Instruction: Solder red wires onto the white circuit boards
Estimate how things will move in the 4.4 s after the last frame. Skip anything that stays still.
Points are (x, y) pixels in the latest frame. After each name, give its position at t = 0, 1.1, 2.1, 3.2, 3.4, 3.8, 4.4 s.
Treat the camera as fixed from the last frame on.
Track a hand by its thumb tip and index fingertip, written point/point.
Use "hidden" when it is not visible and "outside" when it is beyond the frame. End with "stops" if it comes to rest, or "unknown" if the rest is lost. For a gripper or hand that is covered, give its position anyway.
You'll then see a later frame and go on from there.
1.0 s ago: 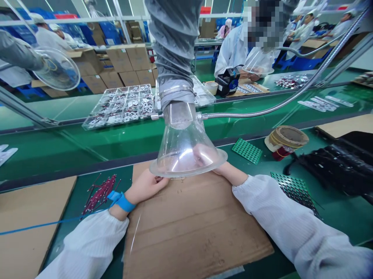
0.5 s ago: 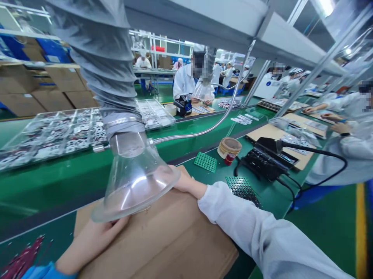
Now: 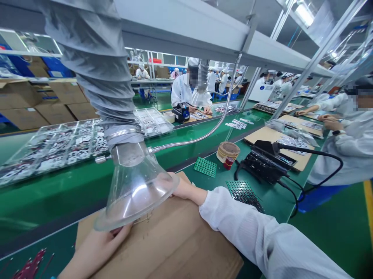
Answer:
left hand: (134, 219)/(131, 227) (133, 214)/(131, 222) (130, 219)/(124, 231) (134, 219)/(124, 235) (135, 219)/(127, 233) (138, 219)/(128, 233) (135, 219)/(125, 234)

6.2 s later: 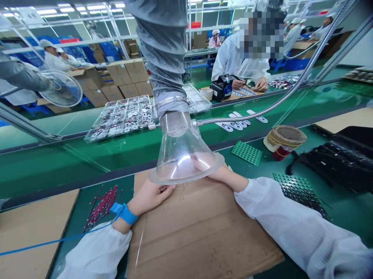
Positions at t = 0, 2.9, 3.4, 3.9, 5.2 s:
left hand: (176, 185)/(170, 192) (172, 175)/(173, 184) (172, 176)/(174, 184) (172, 178)/(172, 187) (169, 177)/(174, 181)

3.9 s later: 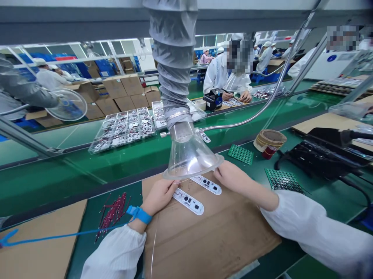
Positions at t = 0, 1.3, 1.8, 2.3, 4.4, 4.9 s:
white oval circuit board: hidden (202, 190) (193, 196) stops
white oval circuit board: hidden (208, 184) (202, 192) stops
white oval circuit board: (203, 136) hidden hidden (213, 168) (210, 190) (210, 190)
thin silver solder wire: (154, 242) (155, 248) (155, 248) (150, 260) (220, 224) (193, 231)
left hand: (178, 180)/(178, 190) (175, 180)/(179, 184) (171, 176)/(174, 183) (172, 175)/(170, 186) (222, 223)/(210, 238) unknown
right hand: (212, 166)/(211, 168) (213, 200)/(204, 194) unknown

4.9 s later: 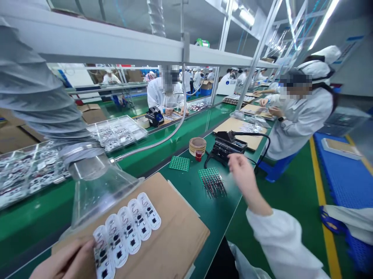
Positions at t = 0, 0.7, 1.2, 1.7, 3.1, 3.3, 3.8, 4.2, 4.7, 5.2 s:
black soldering iron: (239, 133) (202, 163) (184, 184) (181, 190) (179, 192) (179, 192) (178, 180) (174, 190) (172, 195) (171, 194)
thin silver solder wire: (123, 273) outside outside outside outside outside stops
right hand: (229, 156)/(225, 158) (196, 163)/(193, 161) (167, 184)/(171, 186) (164, 191)/(167, 191) (162, 194)/(165, 195) (162, 195)/(165, 195) (159, 185)/(163, 187) (154, 193)/(160, 195) (154, 197)/(156, 199) (153, 194)/(156, 197)

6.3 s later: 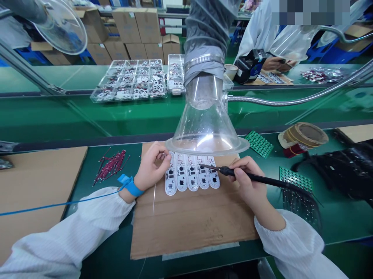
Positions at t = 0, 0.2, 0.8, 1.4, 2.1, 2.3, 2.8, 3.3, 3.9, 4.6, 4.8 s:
black soldering iron: (235, 173) (227, 175) (225, 175) (225, 175) (221, 176) (230, 177) (215, 175) (211, 175) stops
thin silver solder wire: (154, 200) (154, 200) (154, 200) (154, 200) (151, 202) (144, 201) stops
left hand: (169, 155)/(168, 156) (169, 156)/(169, 157) (171, 157)/(171, 157) (168, 157)/(168, 159) (167, 158)/(166, 161) (160, 156)/(158, 160) (162, 157)/(160, 159) (164, 158)/(163, 160) (162, 157)/(160, 160) (159, 156)/(157, 159) (157, 156)/(156, 160)
right hand: (233, 167)/(231, 170) (222, 171)/(221, 172) (219, 171)/(218, 172) (218, 171)/(218, 170) (215, 173)/(215, 172) (223, 172)/(223, 172) (210, 172)/(210, 171) (206, 172)/(206, 172) (205, 173)/(205, 171) (207, 172)/(207, 172) (205, 174)/(204, 172)

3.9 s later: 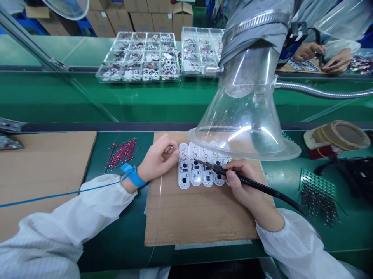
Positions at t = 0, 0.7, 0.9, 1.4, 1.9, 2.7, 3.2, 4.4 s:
black soldering iron: (230, 174) (232, 175) (230, 177) (220, 179) (220, 178) (216, 179) (226, 178) (272, 209)
thin silver solder wire: (160, 194) (160, 194) (160, 194) (160, 196) (160, 195) (159, 197) (159, 196) (160, 227)
left hand: (177, 151)/(176, 154) (175, 149)/(173, 153) (173, 149)/(172, 153) (173, 151)/(172, 154) (172, 151)/(171, 155) (173, 153)/(171, 156) (171, 151)/(170, 155) (183, 168)/(179, 171)
right hand: (225, 172)/(223, 170) (227, 172)/(225, 170) (224, 173)/(223, 171) (215, 174)/(214, 174) (217, 175)/(215, 174) (209, 175)/(209, 174) (223, 175)/(219, 171) (262, 208)/(265, 202)

